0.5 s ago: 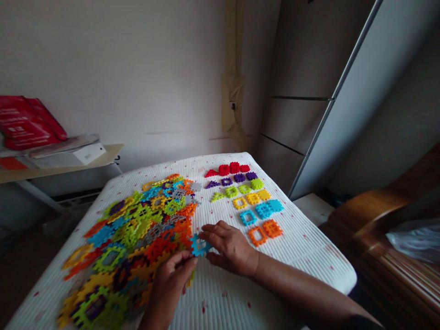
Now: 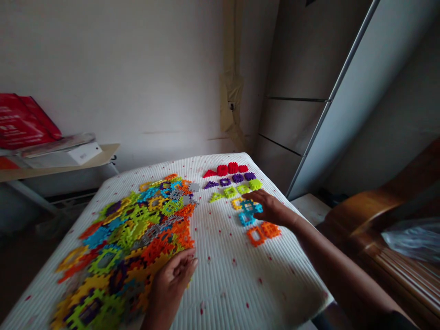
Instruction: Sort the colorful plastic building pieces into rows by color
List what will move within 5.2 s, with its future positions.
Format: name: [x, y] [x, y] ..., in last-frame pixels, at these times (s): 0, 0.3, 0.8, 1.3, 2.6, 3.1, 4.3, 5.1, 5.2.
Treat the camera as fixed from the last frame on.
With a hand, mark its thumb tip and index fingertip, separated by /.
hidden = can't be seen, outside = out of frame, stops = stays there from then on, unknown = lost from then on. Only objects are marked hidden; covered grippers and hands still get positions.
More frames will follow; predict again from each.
blue four-pane square piece: [250, 210] [263, 208] stops
blue solid square piece: [96, 238] [96, 238] [96, 238] [96, 238] [96, 238] [102, 234] hidden [203, 241] [213, 229]
left hand: [197, 260]/[195, 253] [199, 261]/[197, 257] [198, 262]/[197, 257] [200, 262]/[200, 259] [108, 233]/[103, 230] [107, 229]/[105, 228] unknown
right hand: [256, 216]/[241, 201] [272, 211]/[256, 199] [271, 213]/[254, 200] [269, 213]/[254, 201] [209, 256]/[203, 260] [209, 256]/[203, 259] [209, 248]/[203, 244] [209, 250]/[200, 229] [223, 238]/[213, 217]

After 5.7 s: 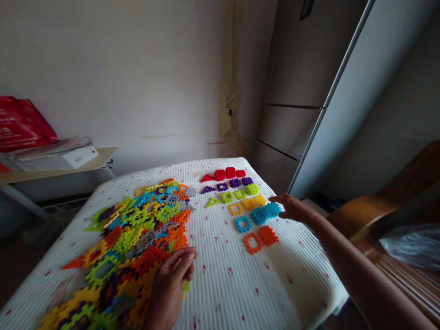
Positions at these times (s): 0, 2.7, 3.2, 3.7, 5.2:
blue solid square piece: hidden hidden [138, 219] [190, 260] [271, 210]
right hand: [282, 213]/[268, 201] [200, 269]/[201, 276] [203, 257]/[194, 259] [201, 260]/[188, 244] [279, 212]/[261, 202]

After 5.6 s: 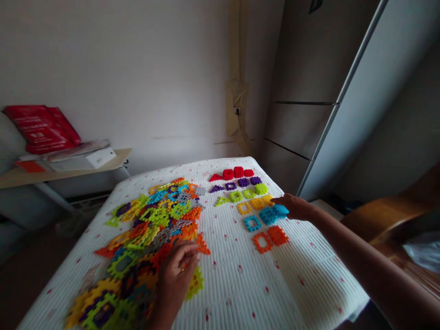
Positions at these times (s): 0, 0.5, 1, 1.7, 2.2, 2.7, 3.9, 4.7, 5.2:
purple four-pane square piece: [123, 209] [123, 209] [127, 209] [132, 209] [151, 213] [176, 217] [244, 179] stops
left hand: [197, 254]/[197, 250] [183, 252]/[188, 247] [123, 207]/[115, 206] [138, 214]/[130, 210] [146, 211]/[143, 205] [176, 224]/[175, 208] [186, 230]/[187, 209] [186, 229]/[186, 213] [144, 198]/[148, 197]
right hand: [291, 213]/[271, 202] [289, 211]/[272, 201] [208, 274]/[206, 278] [207, 277]/[210, 278] [206, 275]/[208, 280] [201, 232]/[191, 225] [249, 180]/[242, 170] [250, 183]/[241, 176] [236, 192]/[223, 186]

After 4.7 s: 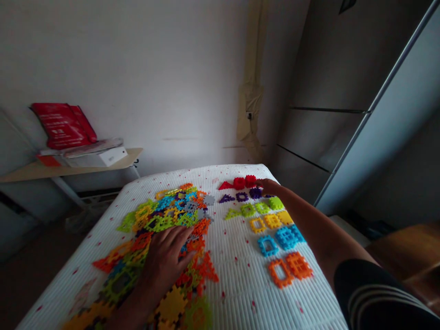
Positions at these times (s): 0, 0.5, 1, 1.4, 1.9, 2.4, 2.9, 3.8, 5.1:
blue four-pane square piece: hidden hidden hidden hidden [155, 227] [184, 259] [214, 272] [226, 278] hidden
blue square frame piece: hidden hidden hidden hidden [159, 221] [184, 253] [179, 266] [183, 275] [185, 275]
left hand: [193, 248]/[195, 228] [151, 205]/[155, 204] [170, 206]/[166, 201] [171, 207]/[168, 203] [158, 225]/[160, 223] [189, 265]/[184, 254] [187, 266]/[180, 266] [188, 275]/[182, 271] [187, 272]/[183, 268]
right hand: [264, 194]/[254, 186] [249, 206]/[235, 197] [224, 277]/[213, 269] [222, 289]/[211, 277] [221, 286]/[210, 276] [203, 260]/[195, 250] [228, 267]/[225, 274] [232, 286]/[219, 266] [272, 255]/[254, 235]

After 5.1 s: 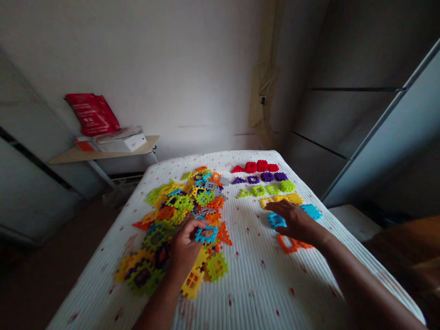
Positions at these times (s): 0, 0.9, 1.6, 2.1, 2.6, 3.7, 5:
blue square frame piece: [206, 235] [220, 240] [221, 237] [221, 231] [231, 235] [279, 219] [278, 220]
left hand: [207, 232]/[203, 230] [210, 236]/[216, 227] [216, 235]/[213, 235] [218, 233]/[211, 234] [224, 238]/[217, 241] [217, 232]/[213, 234] [177, 190]/[174, 192]
right hand: [279, 227]/[264, 210] [226, 254]/[224, 232] [234, 241]/[225, 224] [226, 244]/[222, 224] [234, 244]/[226, 224] [286, 225]/[270, 205] [238, 250]/[236, 256]

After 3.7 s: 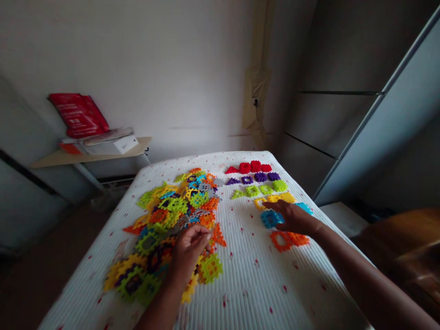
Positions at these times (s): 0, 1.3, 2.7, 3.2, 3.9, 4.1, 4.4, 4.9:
blue square frame piece: hidden [170, 191] [226, 241] [252, 224] [271, 218] stops
left hand: [211, 234]/[207, 235] [170, 192]/[167, 194] [215, 245]/[224, 242] [213, 243]/[222, 234] [215, 242]/[222, 236] [215, 243]/[223, 237] [202, 224]/[210, 218] [192, 184]/[187, 182]
right hand: [279, 224]/[263, 205] [232, 250]/[230, 257] [231, 254]/[227, 230] [258, 234]/[245, 212] [280, 223]/[263, 205] [281, 223]/[263, 206] [273, 227]/[256, 210] [232, 257]/[229, 262]

